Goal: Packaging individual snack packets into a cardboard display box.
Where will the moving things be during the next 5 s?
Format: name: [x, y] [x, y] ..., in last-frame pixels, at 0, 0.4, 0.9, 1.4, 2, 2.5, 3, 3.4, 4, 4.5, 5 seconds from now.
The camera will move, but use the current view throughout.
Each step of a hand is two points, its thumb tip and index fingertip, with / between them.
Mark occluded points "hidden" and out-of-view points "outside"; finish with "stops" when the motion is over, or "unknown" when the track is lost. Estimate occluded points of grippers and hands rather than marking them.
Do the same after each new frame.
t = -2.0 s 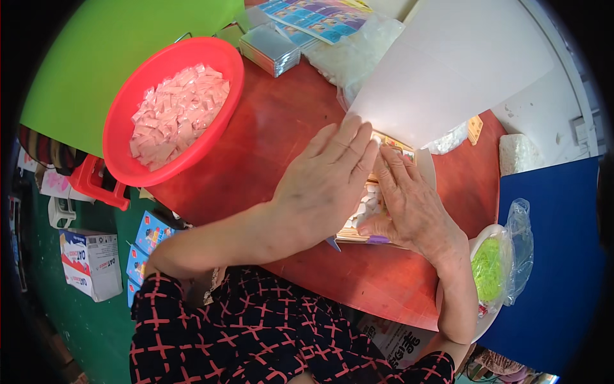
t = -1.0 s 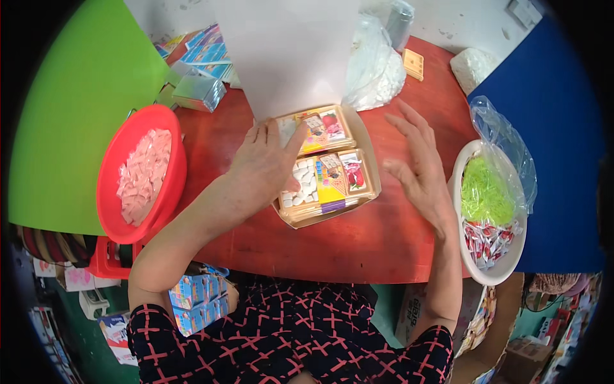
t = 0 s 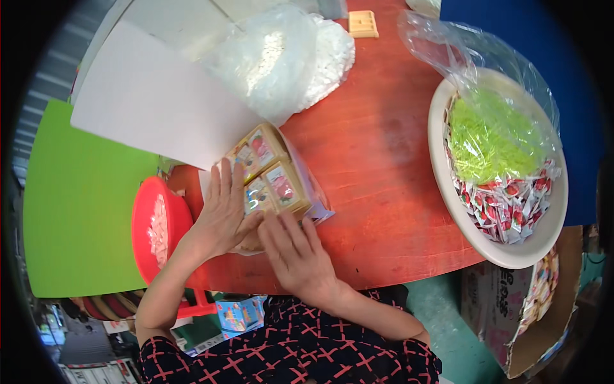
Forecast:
blue cardboard snack display box: [269, 187] [271, 186] [262, 188] [272, 183] [264, 180] [254, 190] [252, 192] [263, 186] stops
left hand: [259, 214]/[234, 166] [253, 217]/[229, 165] [268, 216]/[239, 166] [286, 199]/[254, 159] [288, 214]/[280, 186] [283, 210]/[265, 179] [226, 196]/[227, 184] [239, 177]/[241, 173] [239, 176]/[220, 164] [245, 179]/[216, 164] [251, 194]/[227, 167]
right hand: [283, 250]/[273, 221] [306, 248]/[324, 199] [323, 237]/[333, 186] [286, 235]/[244, 156] [301, 224]/[254, 157] [242, 173]/[242, 148] [258, 165]/[251, 144] [258, 163]/[249, 143] [254, 166]/[247, 145] [253, 167]/[246, 145] [255, 169]/[243, 150]

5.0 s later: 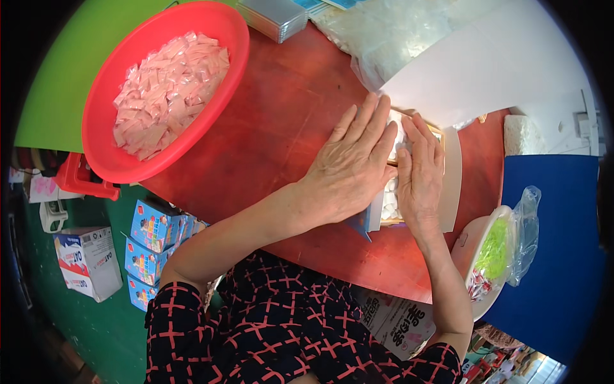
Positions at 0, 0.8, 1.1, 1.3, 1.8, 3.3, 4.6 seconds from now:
left hand: [382, 165]/[393, 123] [388, 182]/[394, 139] [403, 186]/[414, 133] [403, 189]/[409, 136] unknown
right hand: [402, 149]/[407, 121] [401, 155]/[401, 125] [415, 161]/[420, 135] [451, 161]/[460, 153] [458, 164]/[463, 170] [458, 187]/[459, 193] [418, 227]/[449, 168]

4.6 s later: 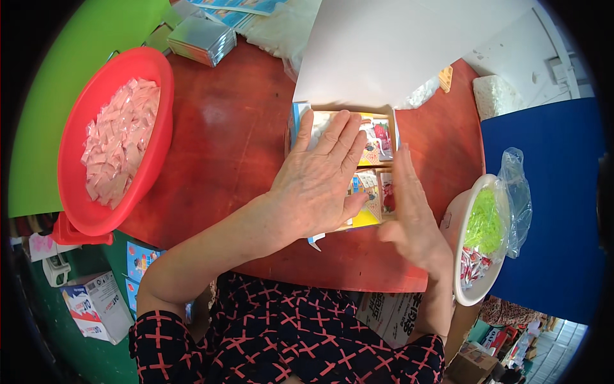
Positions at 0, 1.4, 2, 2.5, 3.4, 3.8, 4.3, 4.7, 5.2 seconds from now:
blue cardboard snack display box: [345, 168] [349, 169] [354, 193] [348, 197] [349, 190] stops
right hand: [377, 223]/[405, 150] [369, 223]/[396, 136] [353, 236]/[384, 177] [341, 227]/[376, 154] [351, 222]/[361, 158] [330, 246]/[322, 177] [327, 245]/[319, 175] [324, 239]/[314, 177] [326, 230]/[321, 176]

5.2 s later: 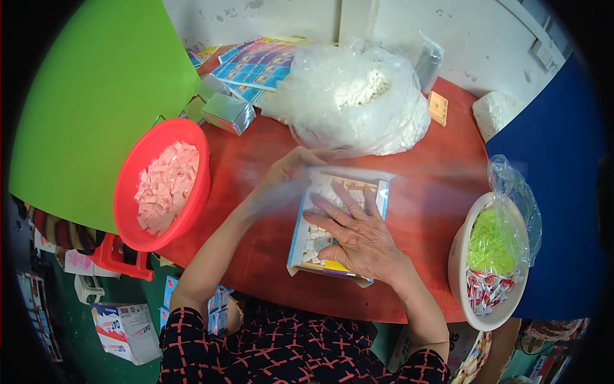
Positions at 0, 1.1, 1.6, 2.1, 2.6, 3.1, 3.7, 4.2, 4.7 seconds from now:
blue cardboard snack display box: [341, 223] [339, 242] [362, 201] [357, 207] [356, 206] [354, 204] [356, 200] [355, 205] [368, 202]
left hand: [319, 185]/[329, 161] [313, 257]/[319, 234] [338, 193]/[347, 179] [337, 197]/[349, 183] [324, 200]/[348, 182] [309, 194]/[344, 190] [317, 189]/[343, 186] [330, 195]/[340, 183] [333, 192]/[349, 183]
right hand: [322, 256]/[319, 215] [389, 228]/[387, 224] [412, 189]/[404, 181] [385, 255]/[399, 210] [371, 273]/[396, 209] [365, 275]/[390, 211] [371, 257]/[395, 205] [373, 260]/[394, 207] [396, 247]/[402, 197]

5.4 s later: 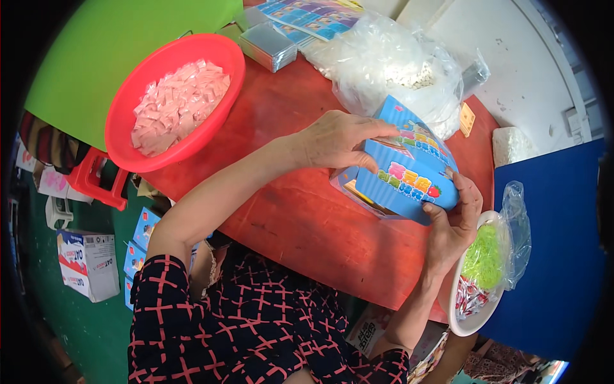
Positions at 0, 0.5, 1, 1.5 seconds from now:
left hand: [374, 167]/[396, 133] [386, 153]/[397, 130] [386, 145]/[396, 119] [369, 153]/[398, 120]
right hand: [425, 205]/[453, 174] [432, 194]/[470, 167] [428, 202]/[466, 164] [413, 198]/[458, 177]

